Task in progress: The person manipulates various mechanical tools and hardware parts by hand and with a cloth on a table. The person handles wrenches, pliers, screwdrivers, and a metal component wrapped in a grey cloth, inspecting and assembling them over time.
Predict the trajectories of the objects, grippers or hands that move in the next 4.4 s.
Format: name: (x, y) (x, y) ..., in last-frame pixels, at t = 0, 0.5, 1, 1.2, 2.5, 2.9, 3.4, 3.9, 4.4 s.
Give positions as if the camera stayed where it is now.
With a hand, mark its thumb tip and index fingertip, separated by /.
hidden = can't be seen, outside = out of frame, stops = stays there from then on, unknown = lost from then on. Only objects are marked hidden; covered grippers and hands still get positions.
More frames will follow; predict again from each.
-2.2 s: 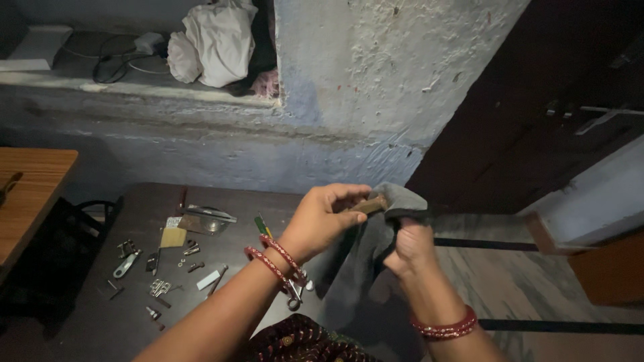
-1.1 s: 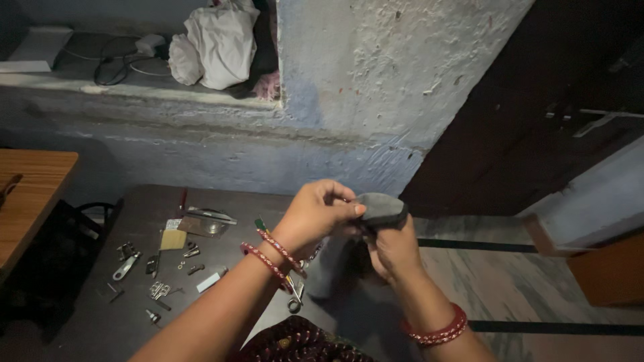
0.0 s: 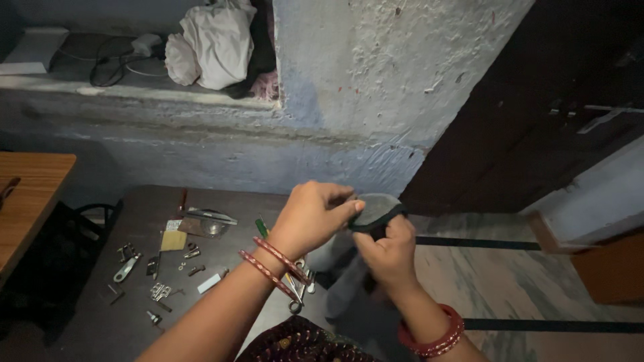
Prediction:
rusty brown metal part: hidden hidden (357, 197) (347, 194) (359, 190) (366, 201) (367, 206) (361, 203) (354, 200)
grey cloth with dark edge: (350, 253) (355, 252) (354, 251) (358, 255) (375, 252) (362, 253) (365, 253) (361, 256) (359, 253)
left hand: (359, 203)/(350, 191) (363, 202)/(361, 206) (334, 184)/(344, 186) (325, 181)/(338, 189) (339, 196)/(340, 187) (353, 207)/(352, 200) (353, 209)/(357, 204) (358, 208)/(360, 205) (351, 213)/(346, 205)
right hand: (359, 228)/(363, 210) (374, 204)/(366, 195) (390, 193)/(362, 194) (398, 199)/(375, 196) (407, 189)/(407, 188) (389, 202)/(396, 190) (388, 197)/(375, 196) (380, 201)/(374, 193) (376, 196)/(363, 202)

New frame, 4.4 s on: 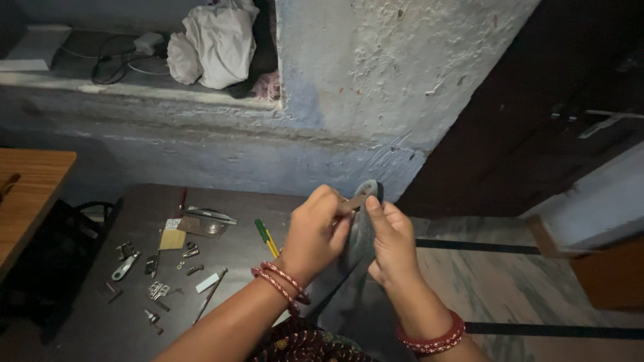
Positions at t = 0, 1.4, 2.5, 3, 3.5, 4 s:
rusty brown metal part: (351, 204) (356, 203) (341, 208) (339, 184) (347, 204) (345, 207)
grey cloth with dark edge: (356, 256) (360, 260) (353, 260) (348, 281) (354, 274) (363, 274)
left hand: (349, 217)/(343, 209) (343, 202)/(358, 198) (346, 215)/(355, 203) (331, 190)/(342, 188) (338, 206)/(347, 207) (349, 215)/(353, 211)
right hand: (373, 199)/(361, 206) (382, 199)/(372, 186) (373, 210)/(371, 200) (361, 239)/(357, 226) (372, 214)/(371, 199) (377, 215)/(376, 207)

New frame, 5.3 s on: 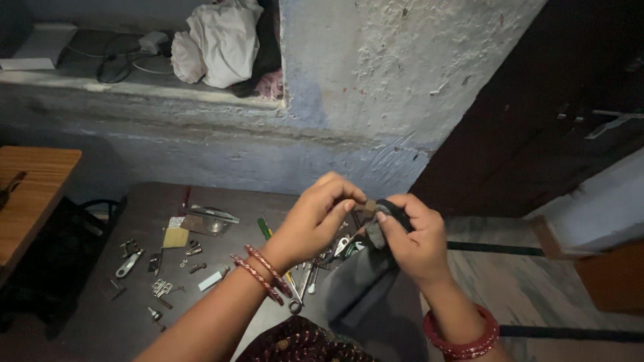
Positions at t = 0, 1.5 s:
left hand: (350, 204)/(357, 198) (363, 217)/(360, 205)
right hand: (381, 216)/(379, 213) (388, 201)/(383, 200)

